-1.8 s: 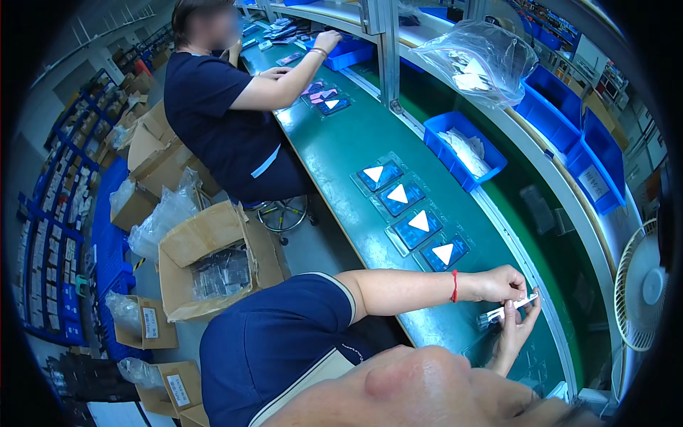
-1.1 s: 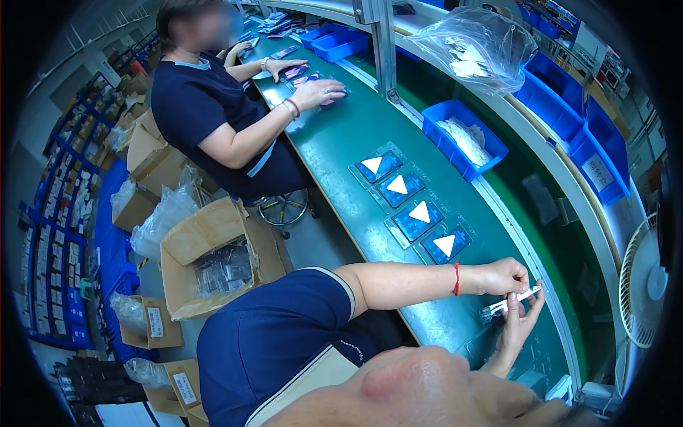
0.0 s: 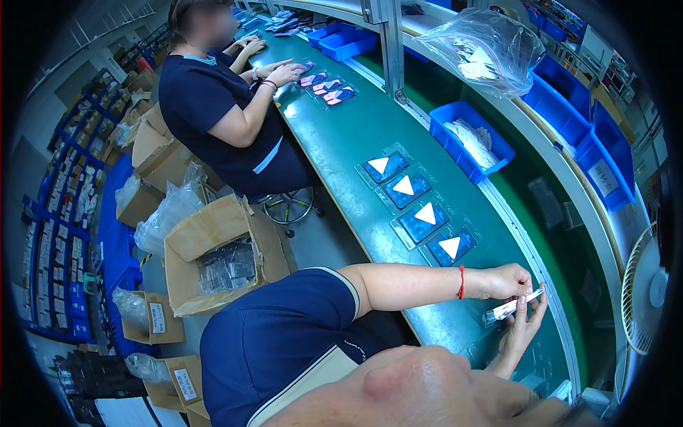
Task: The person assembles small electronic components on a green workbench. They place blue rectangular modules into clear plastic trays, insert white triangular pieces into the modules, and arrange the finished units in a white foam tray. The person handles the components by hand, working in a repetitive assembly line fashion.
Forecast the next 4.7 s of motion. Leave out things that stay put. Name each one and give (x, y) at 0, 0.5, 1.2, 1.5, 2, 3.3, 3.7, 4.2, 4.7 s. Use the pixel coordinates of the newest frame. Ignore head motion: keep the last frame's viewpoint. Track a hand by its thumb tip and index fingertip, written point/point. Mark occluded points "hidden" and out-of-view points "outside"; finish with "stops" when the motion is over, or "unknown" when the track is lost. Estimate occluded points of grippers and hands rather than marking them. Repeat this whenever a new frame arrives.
clear plastic tray: (513, 306) (513, 304) (464, 253) (482, 272) (486, 272) (481, 278) stops
clear plastic tray: hidden (514, 312) (482, 318) (493, 313) stops
left hand: (530, 291)/(525, 298) (529, 292)/(525, 298) (494, 236)/(488, 240) (480, 279)/(489, 250) (459, 331)/(479, 310) (462, 315)/(476, 302) (462, 316)/(473, 308) (448, 322)/(458, 314) (449, 325)/(452, 318)
right hand: (524, 295)/(542, 284) (525, 297)/(542, 284) (515, 297)/(541, 290) (488, 350)/(523, 348) (485, 355)/(516, 348) outside outside outside outside

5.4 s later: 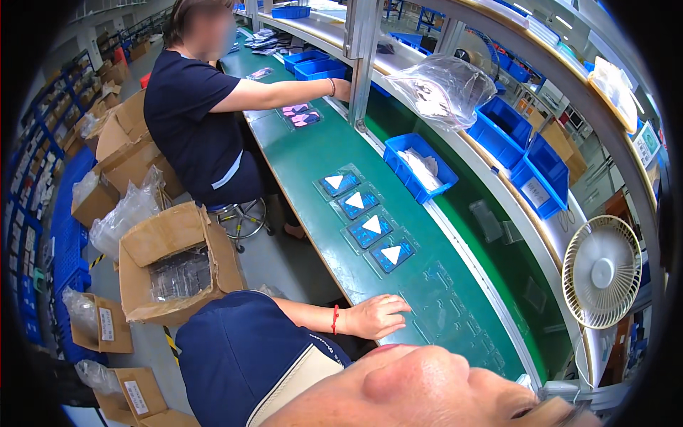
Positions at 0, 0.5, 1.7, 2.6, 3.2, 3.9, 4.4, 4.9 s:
blue L-shaped module: hidden hidden hidden hidden (421, 322) (429, 287) stops
blue L-shaped module: hidden hidden hidden hidden hidden (391, 280) (409, 293) (413, 300)
left hand: (401, 327)/(399, 322) (398, 327)/(397, 322) (398, 326)/(397, 322) (418, 353)/(431, 338) (414, 338)/(425, 329) (392, 310)/(403, 300) (405, 321)/(421, 311) (412, 331)/(423, 319)
right hand: (503, 412)/(507, 422) (527, 408)/(528, 416) (530, 410)/(532, 421) (533, 374)/(546, 368) (425, 332)/(440, 319) (427, 284)/(453, 283) (455, 324)/(471, 312) (428, 332)/(447, 315)

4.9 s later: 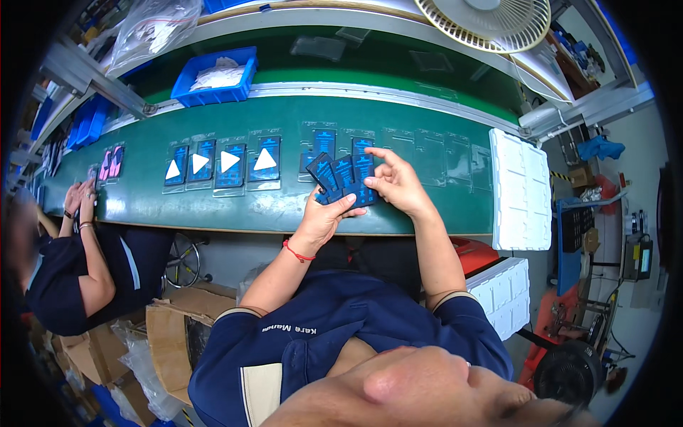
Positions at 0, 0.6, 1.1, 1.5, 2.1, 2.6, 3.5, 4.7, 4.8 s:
blue L-shaped module: (363, 181) (399, 159) stops
blue L-shaped module: hidden (371, 177) (418, 173) (398, 165) stops
blue L-shaped module: hidden hidden (353, 183) (439, 163) (424, 157) stops
blue L-shaped module: (323, 174) (346, 173) (355, 173) (370, 186) (404, 191) (488, 173) (436, 162) stops
white triangular piece: hidden hidden hidden hidden hidden hidden hidden (250, 118) (265, 136)
left hand: (352, 196)/(351, 176) (365, 198)/(361, 167) (368, 194)/(368, 178) (374, 204)/(366, 170) (393, 204)/(382, 162) (424, 206)/(434, 175) (245, 95)/(235, 82) (252, 123)/(250, 114) (264, 141)/(263, 131)
right hand: (367, 182)/(366, 152) (372, 181)/(372, 169) (428, 174)/(446, 164) (452, 161)/(454, 160) (398, 194)/(401, 179) (483, 172)/(490, 161) (423, 171)/(444, 146) (315, 131)/(317, 112) (278, 130)/(277, 120)

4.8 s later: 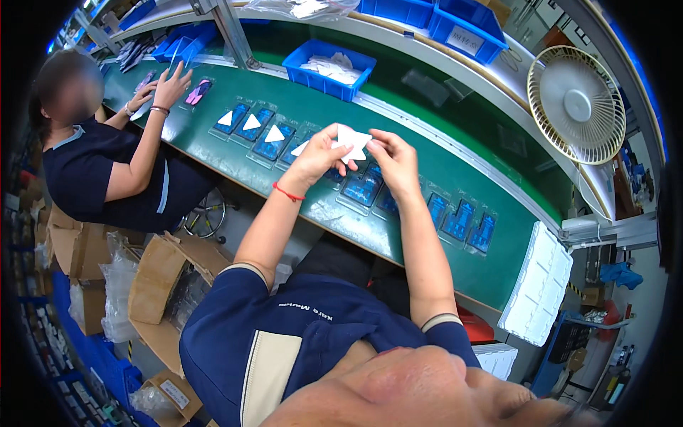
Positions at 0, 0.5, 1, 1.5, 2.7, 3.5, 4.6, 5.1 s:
clear plastic tray: (362, 189) (362, 189) (362, 189) (362, 189) (362, 189) (362, 189) (362, 189) (374, 175)
blue L-shaped module: (364, 188) (364, 188) (364, 188) (364, 188) (364, 188) (364, 188) (364, 188) (391, 181)
blue L-shaped module: (390, 202) (390, 202) (390, 202) (390, 202) (390, 202) (390, 202) (390, 202) (413, 198)
blue L-shaped module: (461, 220) (461, 220) (461, 220) (461, 220) (461, 220) (461, 220) (461, 220) (441, 210)
white triangular piece: (359, 142) (332, 162) stops
white triangular piece: hidden hidden (356, 161) hidden (364, 179) stops
white triangular piece: hidden hidden hidden (364, 187) (398, 196) (398, 196) hidden (398, 195)
white triangular piece: hidden hidden hidden hidden (384, 205) (471, 214) (457, 218) (453, 214)
white triangular piece: hidden hidden hidden hidden hidden hidden (476, 229) (427, 200)
left hand: (353, 146)/(355, 137) (316, 169)/(317, 158) (342, 184)/(343, 171) (368, 197)/(371, 176) (388, 211)/(389, 176) (313, 74)/(302, 64) (422, 207)/(424, 193) (391, 212)/(373, 167)
right hand: (370, 142)/(370, 133) (337, 153)/(342, 146) (360, 162)/(366, 163) (366, 190)/(372, 190) (425, 214)/(433, 208) (476, 217)/(477, 214) (475, 229)/(478, 226) (435, 257)/(450, 222)

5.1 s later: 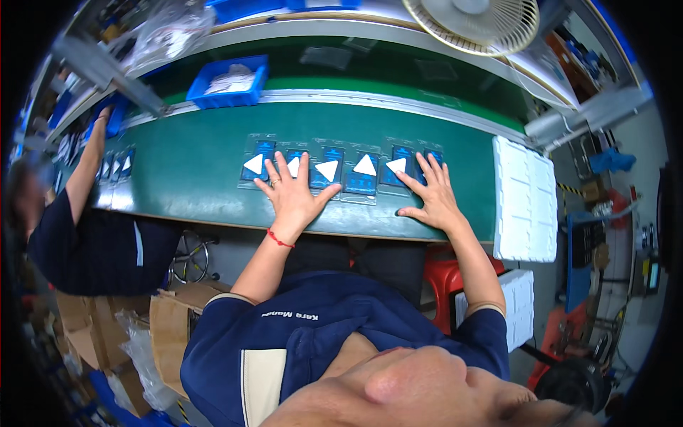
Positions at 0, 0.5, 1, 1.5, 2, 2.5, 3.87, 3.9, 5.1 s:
clear plastic tray: (258, 161) (159, 159) (137, 170) stops
clear plastic tray: (292, 162) (197, 156) (154, 164) stops
clear plastic tray: (328, 168) (218, 164) (195, 166) (171, 169) stops
clear plastic tray: (362, 175) (246, 157) (193, 163) stops
clear plastic tray: (398, 167) (278, 147) (242, 153) (206, 161) (206, 161) (206, 161) hidden hidden hidden
clear plastic tray: (430, 164) (290, 145) (230, 155) stops
blue L-shaped module: (260, 161) (160, 159) (138, 170) stops
blue L-shaped module: (293, 162) (198, 156) (155, 163) stops
blue L-shaped module: (329, 168) (218, 165) (195, 167) (171, 169) stops
blue L-shaped module: (363, 174) (247, 157) (193, 162) stops
blue L-shaped module: (400, 165) (279, 146) (243, 152) (206, 161) (206, 161) (206, 161) hidden hidden hidden
blue L-shaped module: (431, 163) (289, 143) (231, 154) stops
white triangular piece: (255, 164) (157, 163) (136, 171) stops
white triangular piece: (293, 167) (198, 157) (152, 163) stops
white triangular piece: (328, 170) (219, 160) (195, 161) (170, 164) stops
white triangular piece: (365, 165) (249, 154) (193, 161) stops
white triangular piece: (397, 165) (334, 160) (266, 158) (206, 159) (206, 159) (206, 159) hidden hidden hidden
white triangular piece: (362, 163) (292, 159) (231, 159) stops
white foam tray: (525, 200) (525, 200) (525, 200) (539, 201) (504, 319) (500, 316) hidden hidden (498, 289)
stack of clear plastic trays: hidden hidden hidden hidden hidden hidden (327, 64) (332, 63) (391, 159)
left hand: (335, 188)/(301, 154) (201, 170)/(184, 151) (196, 152)/(183, 128) (376, 187)/(386, 173) (367, 179)/(377, 168) (371, 183)/(380, 170) (380, 170)/(381, 161) (380, 168)/(380, 160) (389, 145)/(386, 152)
right hand: (399, 214)/(398, 174) (249, 195)/(246, 158) (463, 166)/(471, 158) (517, 199)/(526, 193) (507, 290)/(508, 295) (498, 281)/(496, 289) (339, 75)/(333, 56) (343, 77)/(336, 59) (383, 159)/(389, 124)

